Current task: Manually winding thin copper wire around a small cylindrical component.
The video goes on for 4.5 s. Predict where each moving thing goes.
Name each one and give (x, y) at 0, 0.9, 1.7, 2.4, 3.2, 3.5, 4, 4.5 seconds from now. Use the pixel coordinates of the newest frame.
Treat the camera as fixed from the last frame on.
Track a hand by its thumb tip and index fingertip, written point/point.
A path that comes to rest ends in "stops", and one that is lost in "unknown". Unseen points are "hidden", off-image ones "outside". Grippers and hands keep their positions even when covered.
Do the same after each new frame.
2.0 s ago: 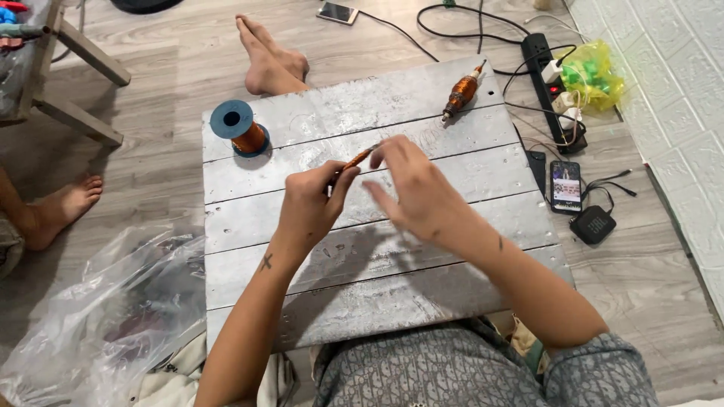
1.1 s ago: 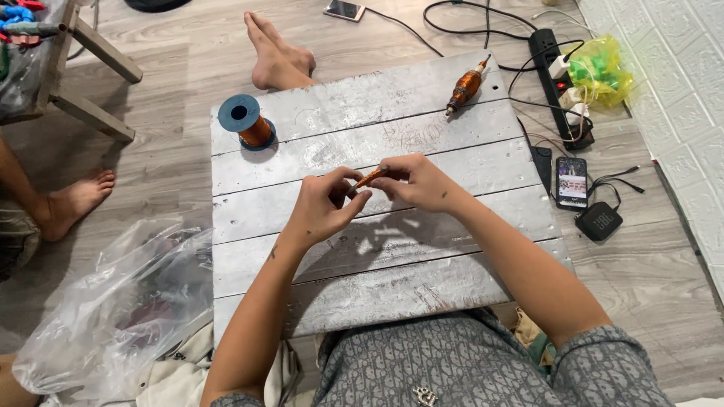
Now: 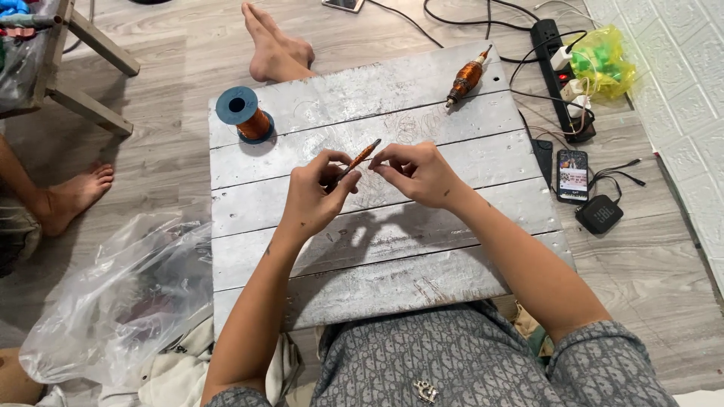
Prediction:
thin metal rod wound with copper wire: (360, 158) (350, 147) (347, 165) (353, 170) (376, 216) (350, 169) (372, 204) (375, 209)
left hand: (358, 173)/(353, 167) (339, 158)/(343, 169) (340, 175)/(343, 190) (345, 183)/(351, 193) (358, 220)/(363, 234) (336, 178)/(340, 191) (357, 207)/(358, 224) (361, 213)/(361, 229)
right hand: (378, 165)/(372, 166) (373, 175)/(370, 176) (368, 179)/(371, 179) (368, 180)/(368, 181) (372, 179)/(373, 180) (369, 188)/(372, 192) (374, 180)/(373, 183) (374, 177)/(371, 180)

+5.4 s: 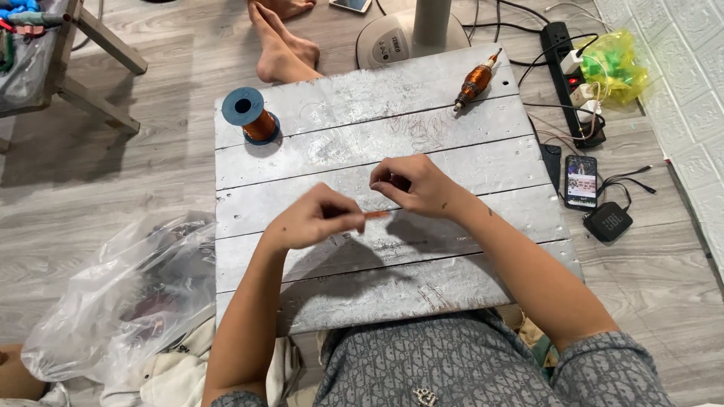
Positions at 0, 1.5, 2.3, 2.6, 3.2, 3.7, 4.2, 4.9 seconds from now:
thin metal rod wound with copper wire: (373, 215) (362, 168) (375, 185) (382, 202) (357, 172) (346, 161) (325, 150) (309, 144)
loose tangle of thin copper wire: (424, 128) (422, 132) (422, 130) (424, 129) hidden hidden hidden (444, 138)
left hand: (362, 215)/(362, 231) (364, 176)/(362, 188) (368, 188)/(366, 209) (374, 203)/(368, 220) (354, 179)/(351, 175) (354, 173)/(356, 167) (336, 158)/(342, 167) (313, 149)/(322, 163)
right hand: (374, 183)/(374, 183) (373, 191)/(374, 190) (377, 179)/(372, 178) (380, 172)/(381, 175) (385, 161)/(386, 167) (373, 179)/(370, 176) (383, 180)/(363, 155) (386, 168)/(380, 160)

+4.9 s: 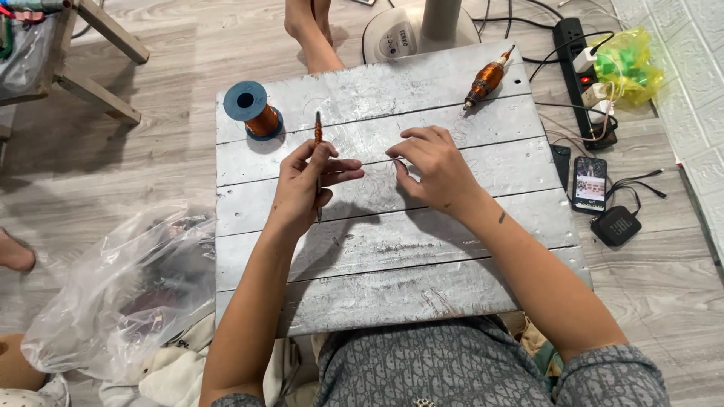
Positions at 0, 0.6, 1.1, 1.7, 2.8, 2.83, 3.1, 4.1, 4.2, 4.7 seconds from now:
thin metal rod wound with copper wire: (318, 136) (319, 133) (327, 138) (339, 143) (333, 137) (330, 135) (308, 129) (307, 127) (306, 126) (317, 134)
loose tangle of thin copper wire: (456, 133) (460, 155) (459, 169) (461, 162) (443, 143) (443, 143) (442, 140) (439, 129) (440, 132) (448, 142)
left hand: (321, 141)/(330, 155) (321, 138)/(332, 152) (329, 146)/(339, 158) (342, 148)/(350, 167) (337, 145)/(347, 160) (334, 143)/(344, 159) (308, 135)/(321, 147) (307, 133)/(319, 147) (307, 132)/(319, 147) (319, 138)/(327, 151)
right hand: (396, 162)/(390, 154) (407, 149)/(391, 142) (374, 188)/(376, 159) (385, 166)/(379, 165) (413, 134)/(390, 137) (417, 131)/(394, 133) (425, 137)/(397, 127) (426, 127)/(408, 123) (439, 119)/(416, 117) (449, 115)/(427, 116)

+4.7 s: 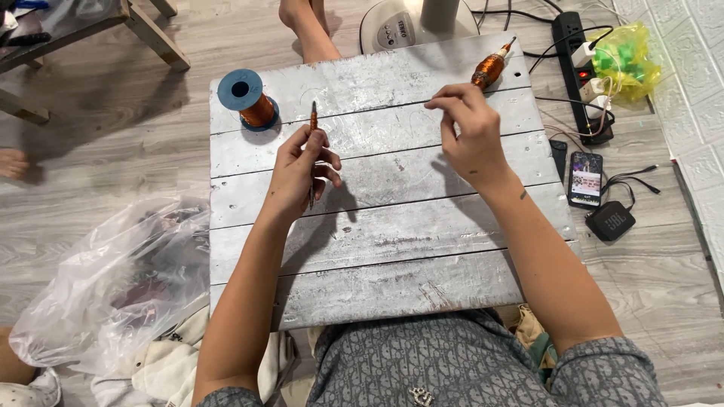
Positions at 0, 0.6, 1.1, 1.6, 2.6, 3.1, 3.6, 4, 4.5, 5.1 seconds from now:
thin metal rod wound with copper wire: (313, 124) (338, 133) (347, 138) (354, 146) (332, 132) (333, 133) (337, 131) (334, 130) (315, 124) (321, 126)
loose tangle of thin copper wire: (447, 134) (456, 147) (464, 141) (463, 142) (466, 144) (462, 146) (462, 141) (460, 139) (456, 141) (456, 131)
left hand: (316, 129)/(323, 143) (344, 139)/(349, 152) (348, 147)/(354, 162) (355, 154)/(360, 170) (333, 138)/(340, 153) (337, 137)/(345, 153) (343, 134)/(353, 150) (341, 135)/(352, 150) (321, 130)/(333, 142) (325, 132)/(336, 145)
right hand: (449, 106)/(426, 107) (365, 185)/(364, 157) (393, 153)/(382, 150) (388, 159)/(378, 156) (398, 159)/(390, 138) (360, 189)/(365, 167) (373, 177)/(377, 171) (390, 166)/(382, 172) (395, 170)/(380, 164) (403, 143)/(389, 109)

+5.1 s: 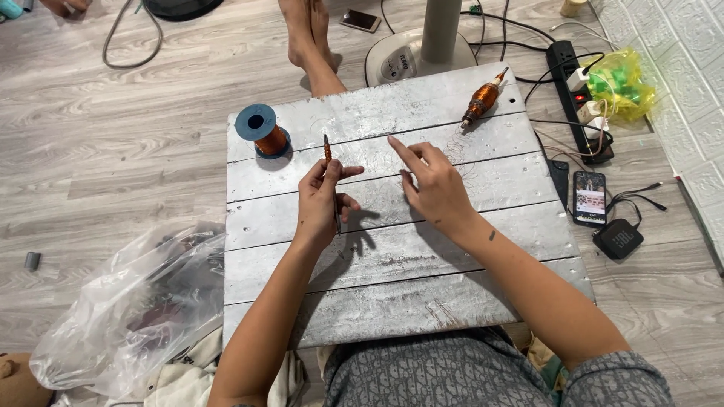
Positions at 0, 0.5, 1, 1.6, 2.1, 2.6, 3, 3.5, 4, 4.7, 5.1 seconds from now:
thin metal rod wound with copper wire: (328, 154) (316, 150) (317, 151) (348, 168) (361, 177) (360, 183) (361, 182) (308, 158) (160, 133) (170, 151) (356, 176)
loose tangle of thin copper wire: (454, 156) (445, 151) (441, 148) (428, 149) (428, 157) (430, 166) (426, 165) (436, 160) hidden hidden (465, 160)
left hand: (332, 159)/(342, 171) (321, 155)/(332, 165) (320, 157)/(332, 167) (354, 173)/(360, 185) (375, 177)/(378, 188) (377, 182)/(380, 190) (369, 185)/(377, 188) (312, 162)/(325, 172) (164, 138)/(184, 146) (173, 151)/(196, 167) (356, 184)/(350, 190)
right hand: (405, 168)/(390, 137) (400, 199)/(403, 111) (396, 180)/(400, 173) (387, 185)/(374, 189) (376, 201)/(366, 195) (373, 203)/(364, 204) (369, 193)/(376, 194) (408, 151)/(419, 149) (495, 107)/(498, 114) (461, 154)/(477, 175) (376, 191)/(359, 172)

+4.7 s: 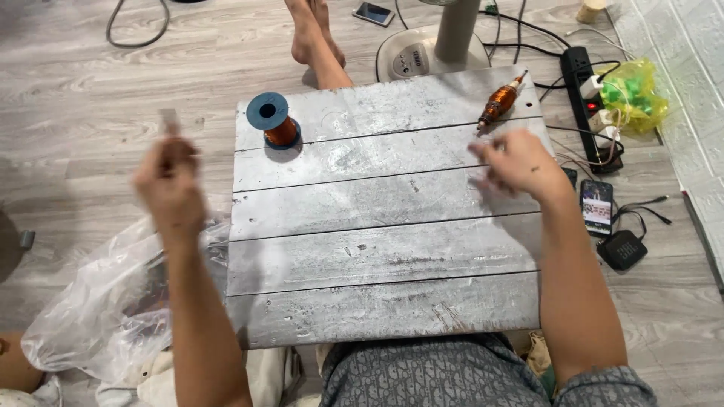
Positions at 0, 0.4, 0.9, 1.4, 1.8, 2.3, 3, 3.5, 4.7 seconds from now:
thin metal rod wound with copper wire: (172, 133) (366, 168) (396, 209) (381, 170) (396, 226) (351, 159) (367, 181) (391, 236) (362, 167)
loose tangle of thin copper wire: hidden (480, 157) (492, 157) (489, 161) (487, 155) (485, 167) (491, 173) (499, 177) (490, 171)
left hand: (176, 133)/(199, 151) (365, 176)/(360, 182) (381, 217)/(378, 219) (370, 179)/(370, 179) (383, 227)/(375, 229) (342, 175)/(342, 181) (358, 189)/(356, 195) (375, 232)/(378, 240) (352, 179)/(352, 183)
right hand: (471, 150)/(485, 173) (386, 185)/(369, 165) (400, 193)/(406, 198) (387, 196)/(391, 196) (389, 197)/(393, 196) (383, 199)/(385, 197) (376, 211)/(383, 208) (392, 200)/(396, 199) (390, 203)/(395, 204)

